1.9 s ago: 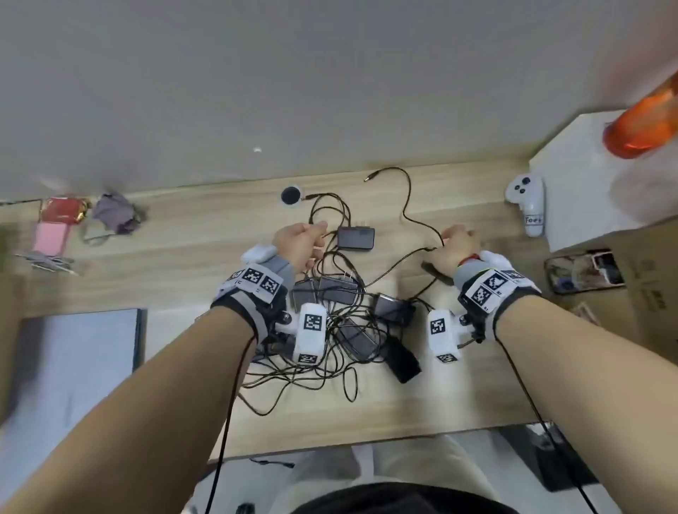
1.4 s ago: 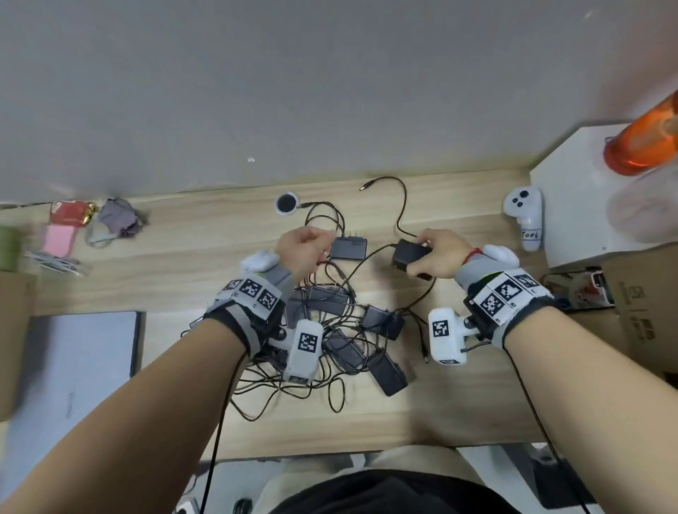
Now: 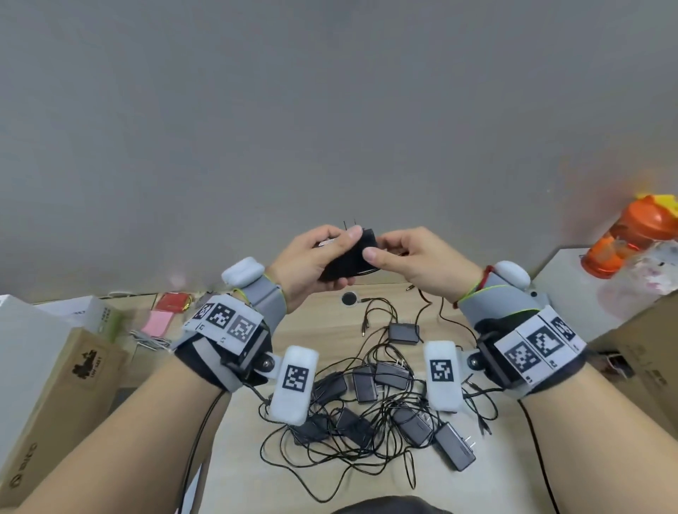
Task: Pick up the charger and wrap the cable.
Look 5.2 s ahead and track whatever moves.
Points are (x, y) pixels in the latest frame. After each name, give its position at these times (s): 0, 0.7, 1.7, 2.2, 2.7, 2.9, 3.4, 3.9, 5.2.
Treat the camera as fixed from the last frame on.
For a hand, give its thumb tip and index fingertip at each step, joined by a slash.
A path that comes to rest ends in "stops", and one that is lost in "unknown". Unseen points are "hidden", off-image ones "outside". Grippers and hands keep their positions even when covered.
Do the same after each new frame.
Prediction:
black charger with cable: (349, 255) (331, 257) (344, 247) (329, 253) (354, 259) (355, 246) (336, 236) (352, 254) (337, 255)
left hand: (363, 230)/(357, 245) (351, 252)/(337, 249) (363, 248)/(349, 243) (349, 255)/(332, 249) (374, 272)/(358, 256) (371, 255)/(353, 244) (359, 239)/(333, 234) (373, 266)/(348, 251) (355, 262)/(333, 252)
right hand: (367, 250)/(366, 260) (367, 256)/(374, 269) (361, 243)/(370, 263) (346, 256)/(349, 268) (367, 222)/(373, 228) (362, 223)/(365, 236) (347, 262)/(348, 279) (365, 228)/(372, 234) (357, 244)/(360, 253)

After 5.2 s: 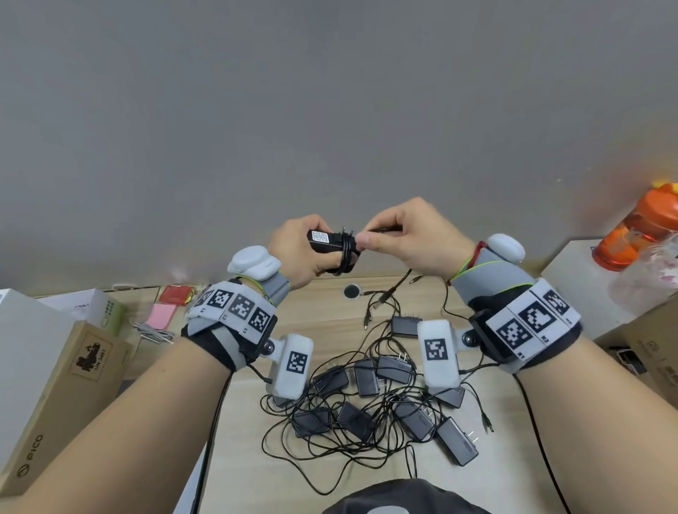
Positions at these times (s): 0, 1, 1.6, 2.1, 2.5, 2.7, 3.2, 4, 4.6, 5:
black charger with cable: (335, 248) (329, 215) (336, 235) (343, 229) (348, 234) (351, 238) (350, 244) (351, 253) (357, 280) (385, 342)
left hand: (354, 256)/(331, 246) (348, 207)/(327, 211) (349, 236)/(347, 220) (339, 224)/(339, 212) (352, 236)/(344, 218) (352, 237)/(349, 224) (348, 236)/(353, 238) (376, 250)/(365, 247) (382, 289)/(369, 282) (402, 356)/(393, 338)
right hand: (355, 237)/(359, 246) (352, 259)/(356, 278) (357, 234)/(348, 227) (350, 245)/(368, 228) (358, 230)/(372, 228) (365, 227)/(375, 214) (361, 234)/(358, 218) (375, 224)/(380, 225) (377, 250)/(385, 250) (400, 315)/(403, 321)

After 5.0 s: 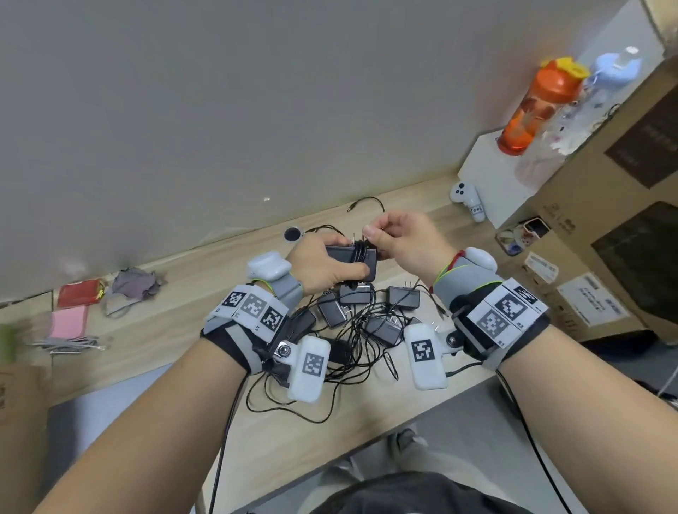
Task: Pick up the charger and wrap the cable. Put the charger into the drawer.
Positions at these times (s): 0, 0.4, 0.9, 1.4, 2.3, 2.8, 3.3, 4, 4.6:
black charger with cable: (353, 261) (372, 281) (527, 339) (521, 394) (480, 423) (492, 424) (495, 438) (507, 447) (490, 451)
dark drawer with wooden front: hidden hidden hidden hidden (472, 373) (506, 379) (512, 398) (500, 431) (500, 431)
left hand: (375, 267)/(359, 255) (403, 294)/(377, 268) (543, 325)/(519, 337) (524, 385)/(516, 391) (482, 416)/(474, 415) (494, 416)/(487, 414) (498, 439)/(487, 428) (500, 449)/(490, 434) (475, 451)/(469, 437)
right hand: (360, 230)/(366, 235) (369, 246)/(380, 250) (529, 293)/(528, 294) (547, 388)/(546, 395) (486, 381)/(477, 356) (504, 397)/(501, 389) (519, 428)/(531, 436) (506, 444)/(509, 440) (494, 453)/(499, 439)

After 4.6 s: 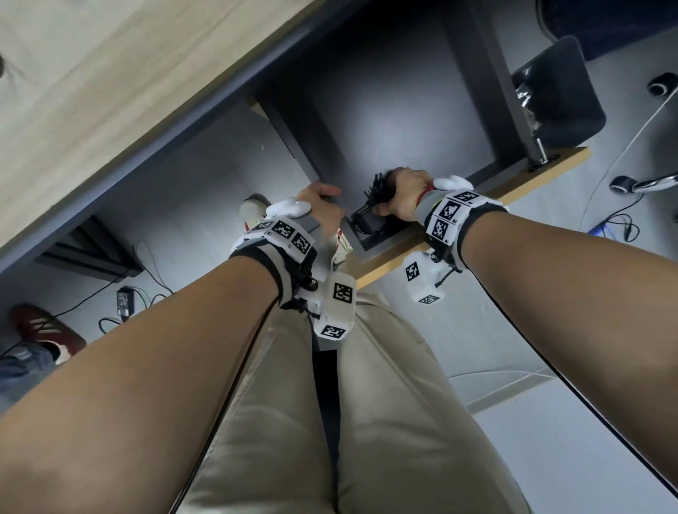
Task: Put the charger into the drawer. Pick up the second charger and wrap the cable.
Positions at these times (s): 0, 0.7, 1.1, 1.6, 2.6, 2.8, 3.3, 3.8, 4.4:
black charger with cable: (375, 207) (372, 223) (372, 223) (372, 223) (372, 223) hidden hidden hidden hidden
left hand: (337, 211)/(335, 193) (340, 182)/(347, 173) (111, 62)/(93, 41) outside unknown
right hand: (375, 208)/(394, 187) (374, 174)/(389, 182) outside outside unknown

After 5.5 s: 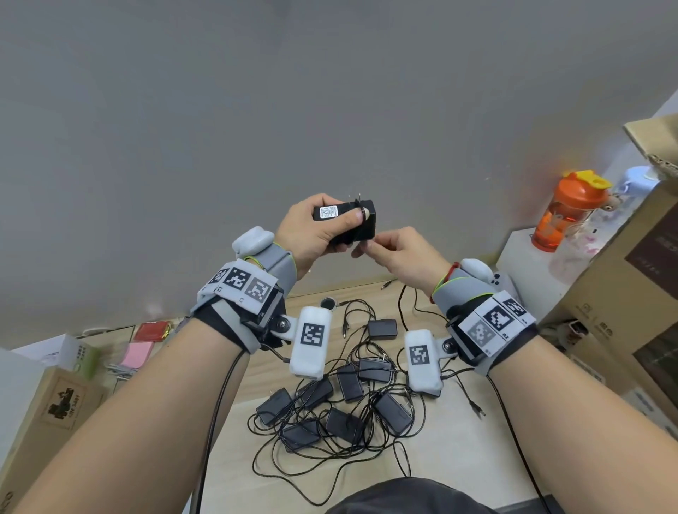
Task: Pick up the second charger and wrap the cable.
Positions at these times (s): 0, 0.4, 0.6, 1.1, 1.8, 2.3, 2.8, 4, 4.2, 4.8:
black charger with cable: (346, 220) (335, 231) (341, 237) (361, 235) (336, 220) (359, 235) (357, 207) (362, 232) (357, 215) (330, 211)
left hand: (360, 215)/(345, 216) (350, 232)/(333, 228) (352, 243)/(338, 234) (370, 245)/(359, 231) (351, 222)/(336, 215) (369, 247)/(358, 230) (374, 206)/(357, 201) (372, 242)/(358, 227) (372, 219)/(355, 211) (343, 201)/(336, 193)
right hand: (362, 238)/(358, 257) (352, 244)/(353, 256) (363, 221)/(368, 228) (370, 211)/(378, 228) (356, 236)/(356, 251) (370, 207)/(378, 212) (373, 216)/(372, 238) (376, 205)/(383, 218) (374, 213)/(387, 236) (349, 242)/(362, 261)

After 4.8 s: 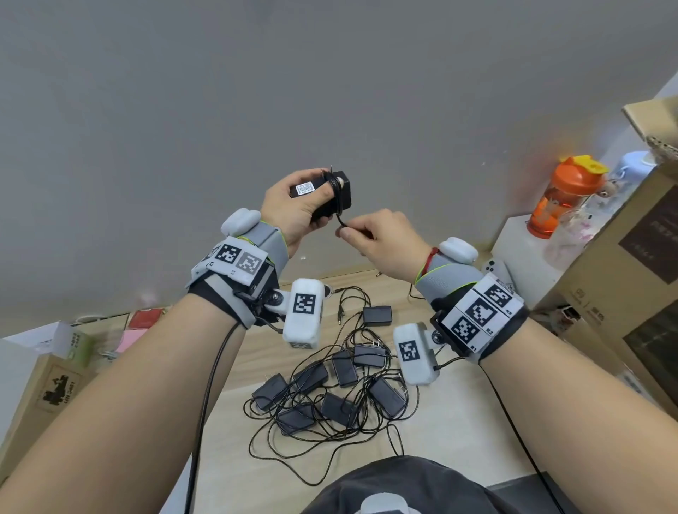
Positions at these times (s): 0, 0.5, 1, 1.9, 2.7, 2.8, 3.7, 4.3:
black charger with cable: (323, 195) (329, 203) (338, 196) (341, 211) (341, 223) (343, 224) (394, 302) (446, 386)
left hand: (337, 184)/(329, 176) (336, 189)/(337, 179) (333, 179)/(339, 172) (336, 185)/(346, 197) (359, 217)/(353, 219) (365, 219)/(357, 218) (405, 308)/(402, 304) (463, 400)/(450, 389)
right hand: (343, 227)/(356, 246) (337, 214)/(336, 206) (336, 212)/(365, 180) (347, 194)/(357, 184) (355, 204)/(361, 197) (354, 206)/(361, 203) (411, 268)/(418, 272) (458, 349)/(468, 362)

